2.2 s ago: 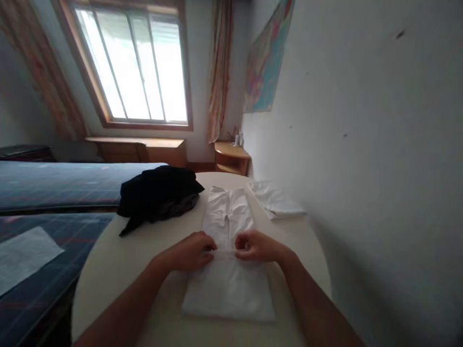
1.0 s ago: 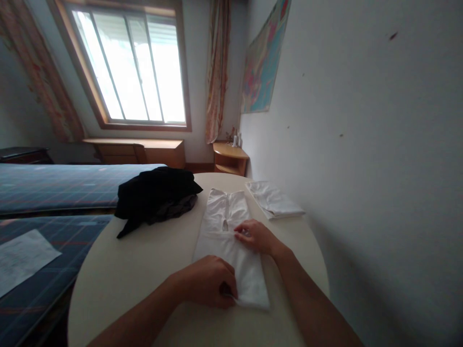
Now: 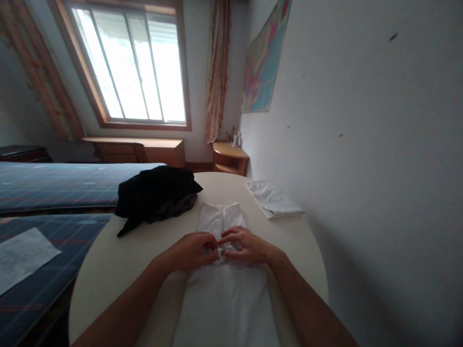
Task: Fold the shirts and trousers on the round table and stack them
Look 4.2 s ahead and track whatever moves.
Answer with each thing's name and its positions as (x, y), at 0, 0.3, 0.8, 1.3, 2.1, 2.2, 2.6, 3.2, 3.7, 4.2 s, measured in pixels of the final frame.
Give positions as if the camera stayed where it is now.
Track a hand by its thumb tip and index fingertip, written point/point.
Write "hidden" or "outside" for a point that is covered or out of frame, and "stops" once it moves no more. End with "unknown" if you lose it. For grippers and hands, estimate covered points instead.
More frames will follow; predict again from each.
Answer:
white shirt: (225, 270) (225, 270) (226, 269) (225, 268) (231, 263) (228, 246) (226, 245) (227, 258) (222, 275) (221, 276)
left hand: (218, 257)/(216, 252) (212, 266)/(217, 247) (216, 248)/(218, 230) (211, 279)/(212, 268) (214, 208)/(216, 208) (214, 190)/(216, 190) (211, 207)/(215, 194) (212, 230)/(214, 218) (204, 220)/(207, 215) (216, 227)/(220, 215)
right hand: (226, 257)/(218, 246) (233, 251)/(231, 235) (233, 244)/(232, 236) (239, 274)/(242, 266) (251, 214)/(252, 213) (248, 195)/(247, 195) (244, 205)/(237, 195) (226, 230)/(228, 214) (236, 221)/(235, 217) (234, 217)/(230, 213)

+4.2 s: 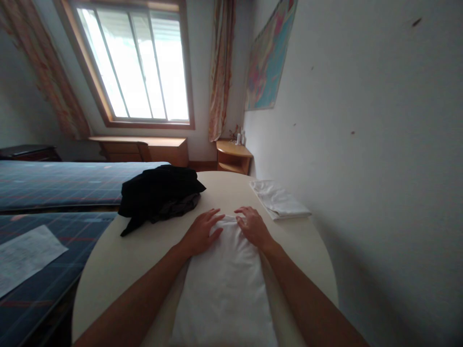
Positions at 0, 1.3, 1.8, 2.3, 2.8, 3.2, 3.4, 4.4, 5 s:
white shirt: (225, 278) (226, 274) (226, 238) (226, 249) (227, 253) (226, 252) (225, 251) (226, 244) (230, 249)
left hand: (220, 228)/(224, 216) (204, 216)/(205, 210) (208, 210)/(204, 205) (197, 265)/(200, 249) (196, 225)/(198, 218) (200, 233)/(205, 229) (201, 227)/(204, 227) (197, 217)/(203, 215) (224, 257)/(231, 233)
right hand: (238, 218)/(234, 214) (244, 215)/(245, 213) (249, 211)/(249, 206) (261, 255)/(262, 247) (258, 229)/(252, 223) (249, 229)/(246, 228) (247, 231)/(242, 225) (252, 216)/(243, 210) (233, 224)/(235, 225)

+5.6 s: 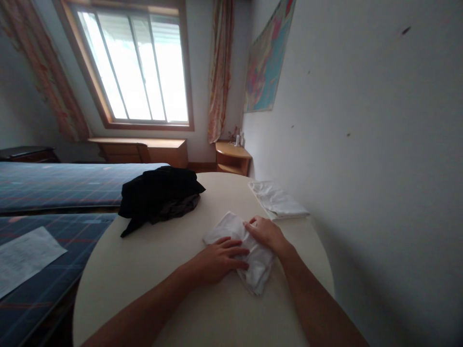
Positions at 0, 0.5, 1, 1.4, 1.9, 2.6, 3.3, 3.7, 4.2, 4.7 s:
white shirt: (240, 251) (243, 237) (252, 216) (259, 188) (268, 194) (273, 194) stops
black T-shirt with pink lettering: (161, 187) (161, 187) (161, 187) (161, 187) (161, 187) (163, 188) (166, 189) (202, 202) (218, 213) (213, 216)
left hand: (237, 267)/(249, 270) (228, 249)/(236, 240) (227, 245)/(228, 232) (227, 245)/(228, 232) (227, 244)/(228, 231) (171, 204)/(170, 192) (169, 200)/(172, 195) (223, 241)/(230, 236) (218, 243)/(222, 226) (196, 209)/(197, 204)
right hand: (245, 224)/(250, 226) (250, 218)/(252, 210) (255, 199)/(250, 193) (261, 174)/(256, 169) (267, 192)/(270, 189) (240, 220)/(244, 211) (238, 224)/(239, 211) (228, 247)/(227, 219) (243, 216)/(245, 219) (231, 237)/(233, 211)

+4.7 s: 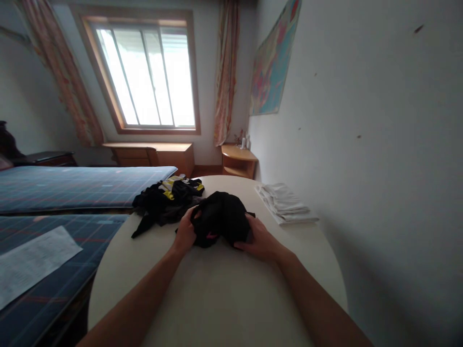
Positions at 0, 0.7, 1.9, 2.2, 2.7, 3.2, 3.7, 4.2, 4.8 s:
black T-shirt with pink lettering: (219, 219) (234, 235) (224, 248) (222, 249) (221, 248) (221, 245) (223, 242) (221, 249) (215, 250)
left hand: (203, 212)/(204, 207) (224, 230)/(225, 215) (223, 236)/(221, 210) (218, 228)/(213, 207) (208, 222)/(207, 220) (209, 225)/(197, 198) (204, 221)/(196, 203) (194, 219)/(196, 219) (179, 207)/(181, 198)
right hand: (237, 241)/(239, 215) (266, 207)/(258, 211) unknown

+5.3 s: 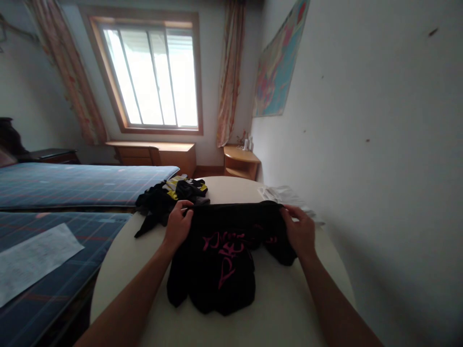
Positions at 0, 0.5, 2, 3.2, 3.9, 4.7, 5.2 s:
black T-shirt with pink lettering: (224, 250) (223, 250) (233, 206) (226, 209) (226, 208) (231, 211) (231, 211)
left hand: (191, 210)/(193, 206) (192, 210)/(187, 207) (210, 180)/(203, 162) (198, 214)/(199, 209) (182, 202)/(181, 202) (214, 232)/(216, 216) (209, 229)/(209, 220)
right hand: (280, 207)/(279, 208) (264, 222)/(263, 225) (263, 177)/(267, 164) (268, 216)/(276, 198) (282, 209)/(279, 206) (266, 222)/(260, 218) (257, 228)/(255, 226)

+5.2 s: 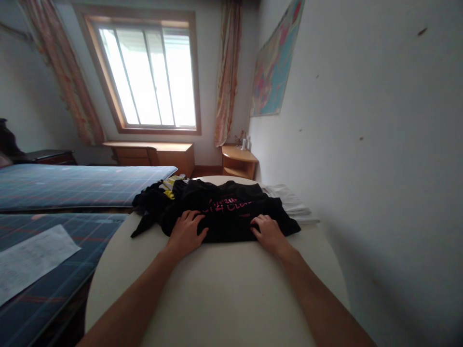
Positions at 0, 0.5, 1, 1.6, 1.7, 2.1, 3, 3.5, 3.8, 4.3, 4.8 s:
black T-shirt with pink lettering: (227, 210) (227, 210) (227, 210) (231, 255) (231, 255) (231, 255) (226, 268) (222, 255) (222, 253) (224, 259) (223, 262)
left hand: (205, 227)/(205, 219) (202, 223)/(203, 215) (201, 223)/(203, 220) outside outside/(202, 345) (208, 258)/(212, 252) (195, 199)/(195, 195) (170, 162)/(168, 160) (181, 175)/(179, 165) (217, 231)/(216, 219) (176, 213)/(174, 216)
right hand: (253, 226)/(251, 224) (255, 223)/(251, 219) (257, 218)/(253, 216) outside outside (236, 326)/(230, 309) (243, 235)/(242, 232) (255, 204)/(256, 203) (287, 174)/(289, 174) (260, 207)/(259, 203) (282, 227)/(279, 226)

